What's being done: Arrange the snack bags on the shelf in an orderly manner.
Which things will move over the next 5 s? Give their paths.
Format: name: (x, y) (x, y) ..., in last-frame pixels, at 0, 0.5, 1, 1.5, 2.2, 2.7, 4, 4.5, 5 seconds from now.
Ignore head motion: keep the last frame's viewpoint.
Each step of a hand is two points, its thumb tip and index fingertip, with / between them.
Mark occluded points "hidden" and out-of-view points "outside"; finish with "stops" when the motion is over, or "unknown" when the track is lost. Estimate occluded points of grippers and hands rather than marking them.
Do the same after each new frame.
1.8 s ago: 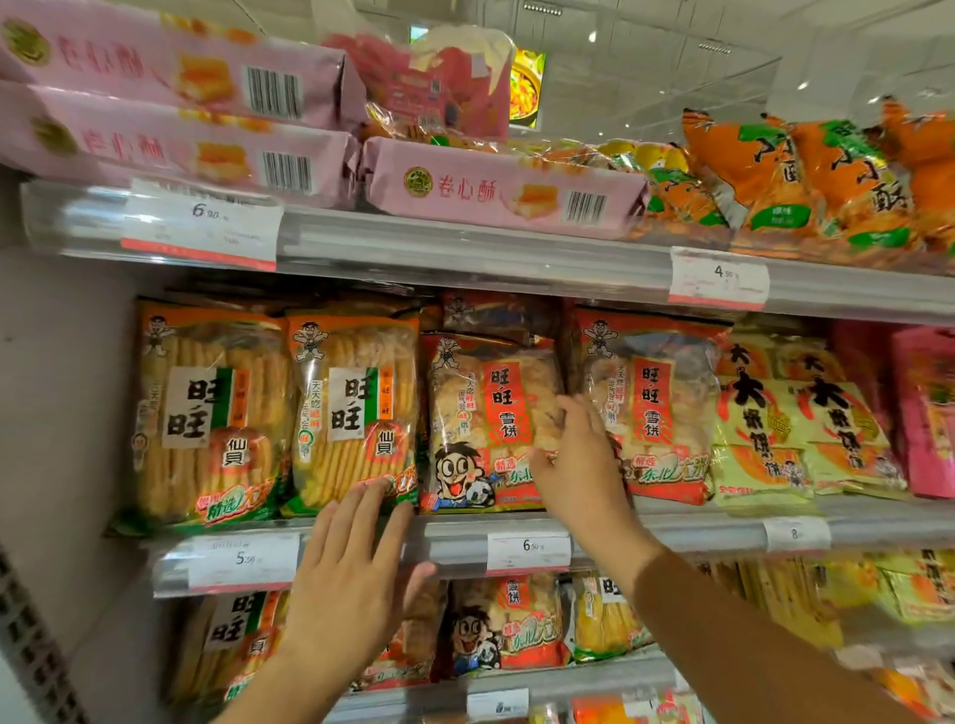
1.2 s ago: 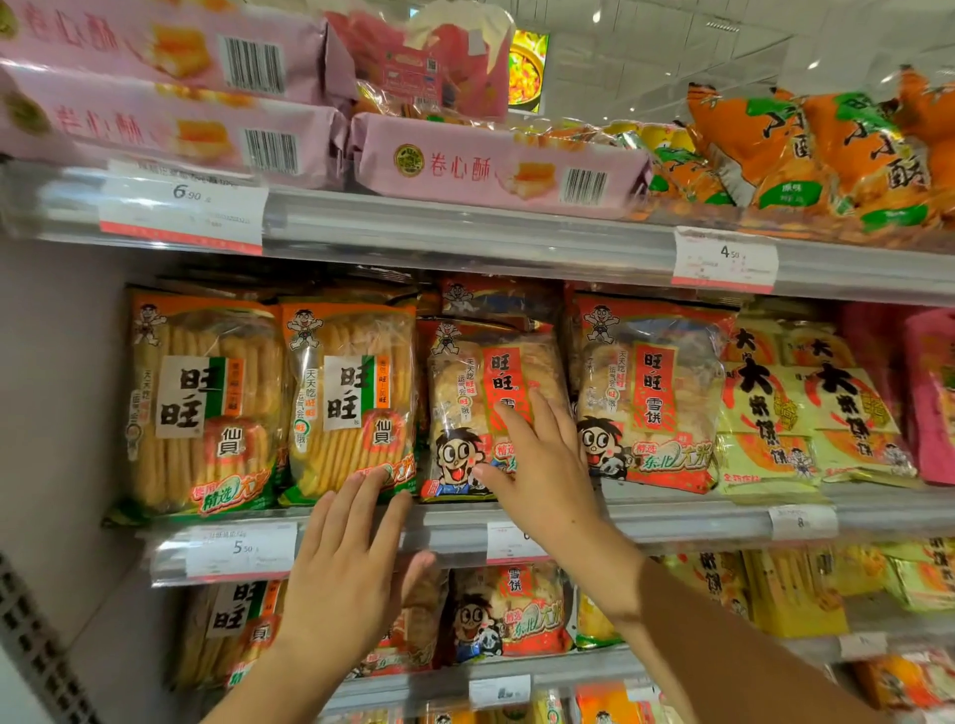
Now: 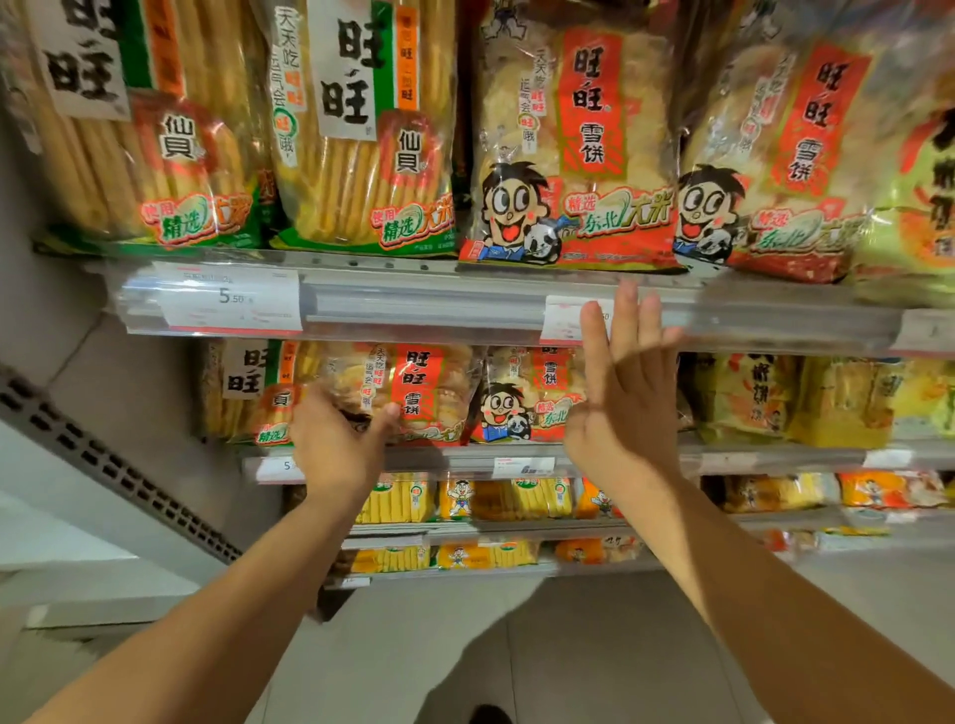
small red snow cracker bag: (403, 388) (390, 385) (549, 478) (737, 483) (788, 443) (731, 403) (658, 379) stops
small senbei rice cracker bag: (657, 396) (657, 396) (657, 396) (657, 396) (673, 382) (629, 418) (575, 471) (636, 467) (464, 428)
left hand: (397, 402)/(345, 395) (368, 383)/(313, 374) (522, 506)/(465, 491) (653, 465)/(634, 468) (689, 406)/(626, 396) (638, 453)/(598, 452) (588, 517)/(538, 505) (643, 537)/(588, 513) (358, 480)/(319, 403)
right hand: (601, 398)/(602, 301) (542, 452)/(569, 361) (562, 544)/(595, 499) (785, 535)/(794, 501) (841, 488)/(847, 453) (787, 436)/(799, 410) (687, 434)/(701, 381) (636, 525)/(610, 449) (459, 474)/(486, 423)

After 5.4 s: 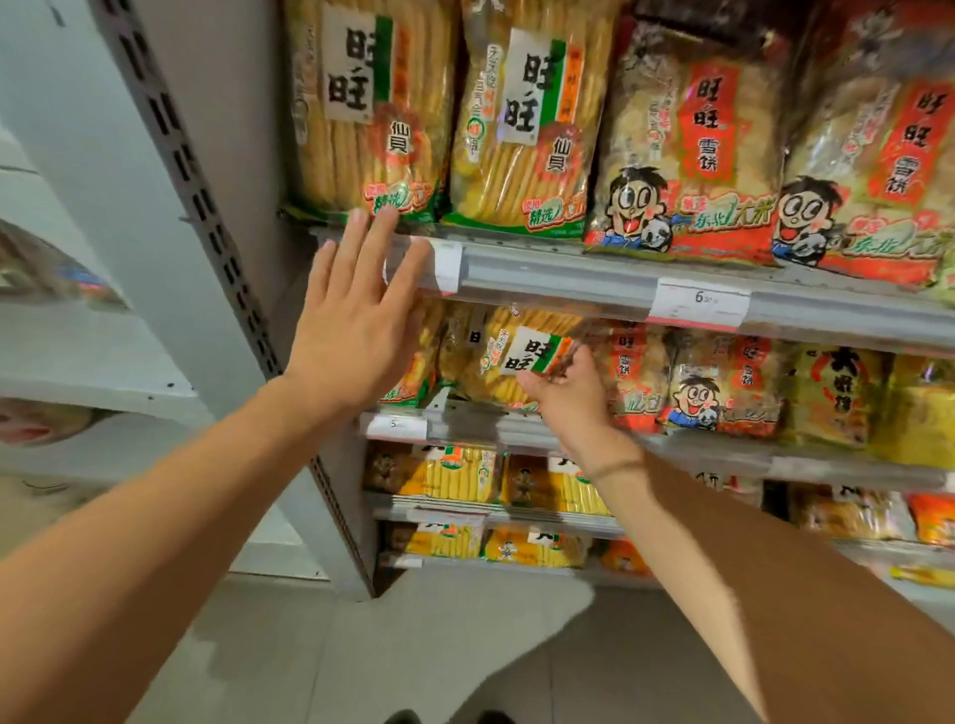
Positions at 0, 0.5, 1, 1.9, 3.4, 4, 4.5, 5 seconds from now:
small senbei rice cracker bag: (522, 355) (492, 363) (492, 362) hidden hidden hidden hidden hidden
left hand: (408, 301)/(411, 240) (396, 303)/(410, 237) (404, 310)/(409, 239) (905, 598)/(902, 622) outside/(888, 409) outside/(906, 424) outside/(915, 408) outside/(910, 438)
right hand: (518, 378)/(542, 353) (486, 389)/(515, 360) (485, 390)/(513, 356) outside outside outside outside outside

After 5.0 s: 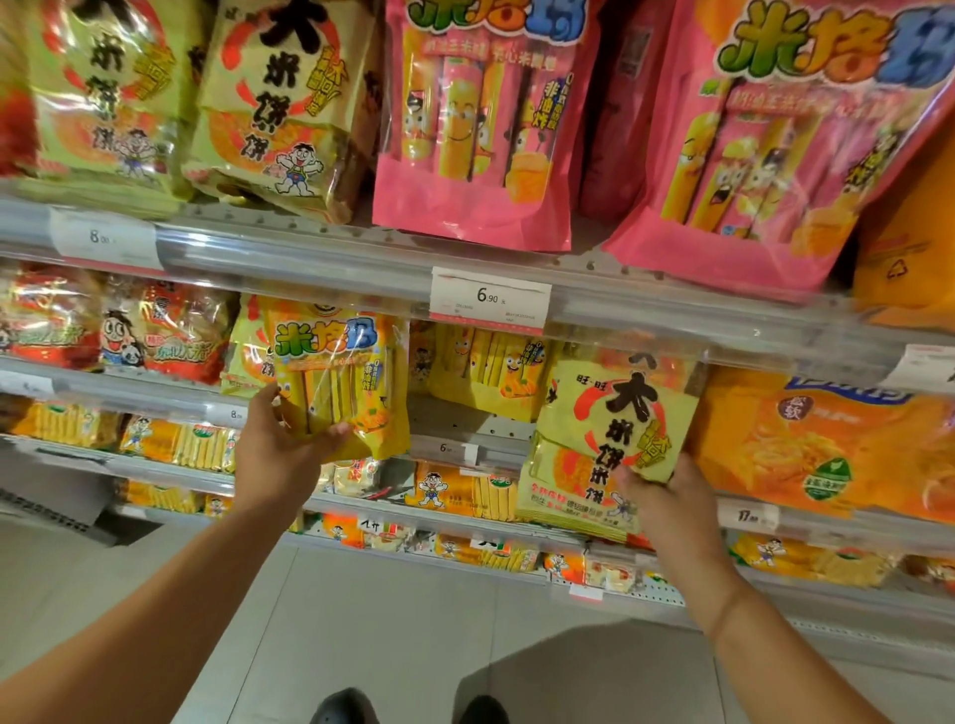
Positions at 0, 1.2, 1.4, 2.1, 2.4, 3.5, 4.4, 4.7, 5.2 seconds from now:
yellow rice roll snack bag: (337, 376) (147, 353) (154, 358) (162, 366) (187, 373) (639, 435) (614, 389) stops
pale green rice cracker bag: (609, 440) (401, 380) (409, 364) (403, 363) (375, 358) (343, 367) stops
left hand: (349, 421)/(280, 383) (133, 400)/(105, 358) (131, 406)/(108, 360) (141, 421)/(116, 377) (167, 430)/(144, 382) (451, 401)/(478, 342) (443, 350)/(485, 269) (445, 355)/(486, 269) (444, 364)/(483, 268)
right hand: (611, 469)/(630, 451) (391, 393)/(471, 373) (401, 367)/(480, 352) (400, 370)/(457, 350) (350, 391)/(412, 358) (632, 475)/(679, 463) (615, 406)/(656, 396) (616, 412)/(658, 395) (621, 447)/(662, 414)

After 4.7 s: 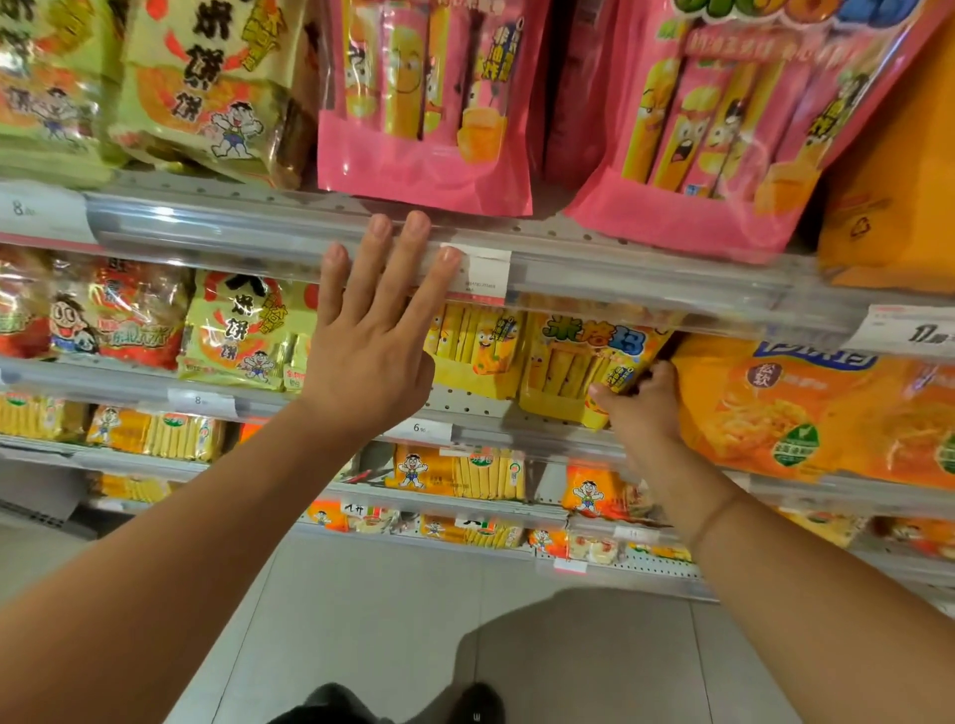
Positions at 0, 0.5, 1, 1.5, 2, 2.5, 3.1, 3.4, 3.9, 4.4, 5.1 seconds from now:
large red-orange snow cracker bag: (262, 445) (262, 445) (262, 445) (262, 445) (303, 431) (314, 422) (251, 516) (218, 605) outside outside outside
left hand: (406, 329)/(441, 236) (406, 339)/(439, 235) (245, 497)/(242, 418) (171, 447)/(169, 386) (251, 473)/(247, 447) (254, 452)/(243, 426) (184, 535)/(169, 537) (137, 616)/(145, 597) (370, 716)/(376, 658) outside (942, 718)/(913, 662)
right hand: (589, 385)/(631, 367) (594, 421)/(634, 386) (429, 488)/(427, 435) (343, 478)/(351, 407) (335, 454)/(367, 442) (340, 429)/(382, 424) (288, 566)/(297, 546) (258, 678)/(258, 671) outside outside outside

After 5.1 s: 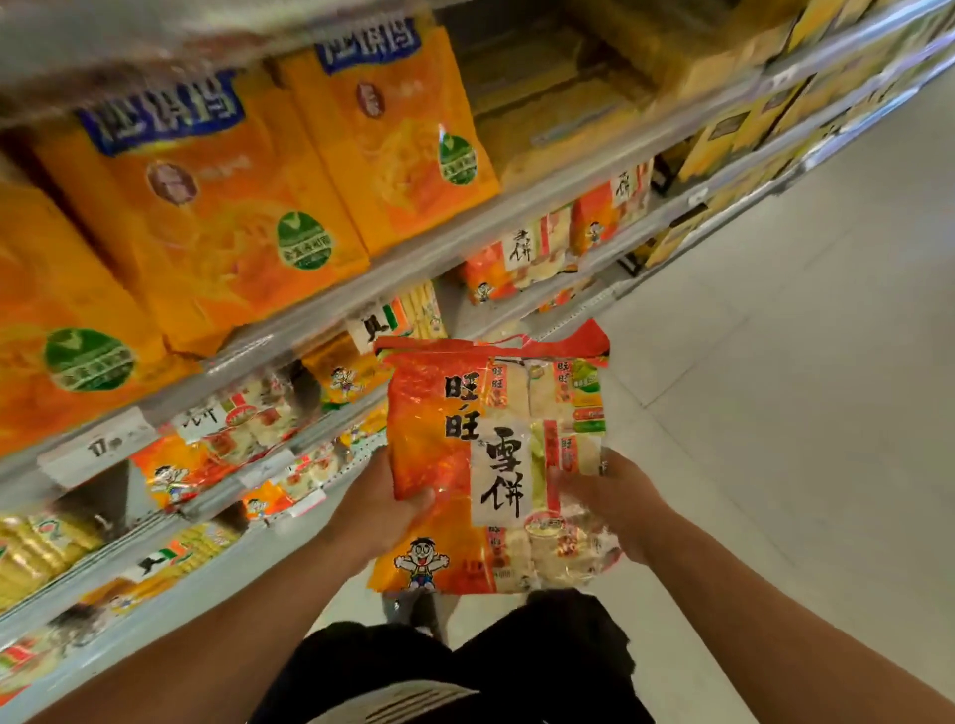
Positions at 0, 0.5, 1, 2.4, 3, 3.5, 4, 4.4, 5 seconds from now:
large red-orange snow cracker bag: (497, 466) (545, 391) (517, 398) (424, 328) (376, 306) (383, 312) (383, 322) stops
large golden senbei cracker bag: (373, 340) (373, 340) (349, 319) (401, 493) (453, 483) (453, 486) (428, 529) (309, 714) outside
left hand: (438, 483)/(415, 449) (418, 393)/(419, 395) (343, 355)/(298, 354) (411, 532)/(384, 543) (463, 530)/(435, 536) (460, 528)/(432, 538) (446, 614)/(408, 618) outside outside
right hand: (547, 476)/(557, 462) (594, 400)/(594, 386) (559, 405)/(554, 392) (462, 314)/(455, 303) (405, 289)/(422, 273) (428, 331)/(443, 293) (473, 493)/(463, 467) (349, 675)/(337, 633) outside

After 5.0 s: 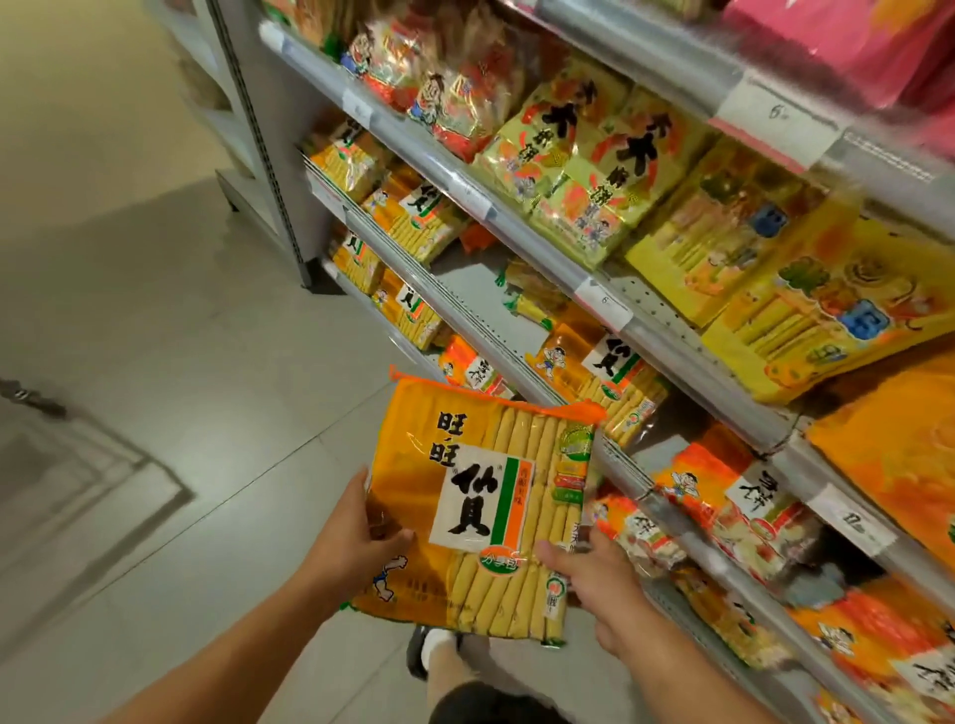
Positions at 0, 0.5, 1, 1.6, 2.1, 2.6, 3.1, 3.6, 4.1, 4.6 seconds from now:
large golden senbei cracker bag: (477, 508) (447, 376) (490, 285) (514, 293) stops
large red-orange snow cracker bag: (475, 370) (475, 370) (475, 370) (475, 370) (475, 370) (480, 373) (481, 374) (455, 377) (390, 383) (435, 467)
left hand: (420, 529)/(387, 467) (398, 374)/(374, 344) (446, 279)/(442, 235) (470, 290)/(465, 250) (411, 373)/(432, 355) (452, 370)/(454, 349) (466, 357)/(458, 344) (431, 371)/(427, 362) (345, 382)/(345, 372) (403, 435)/(434, 405)
right hand: (535, 545)/(548, 530) (481, 399)/(492, 397) (509, 293)/(522, 301) (516, 319)/(534, 319) (467, 375)/(477, 350) (485, 394)/(516, 408) (497, 391)/(505, 393) (470, 402)/(477, 401) (383, 424)/(405, 429) (397, 521)/(428, 548)

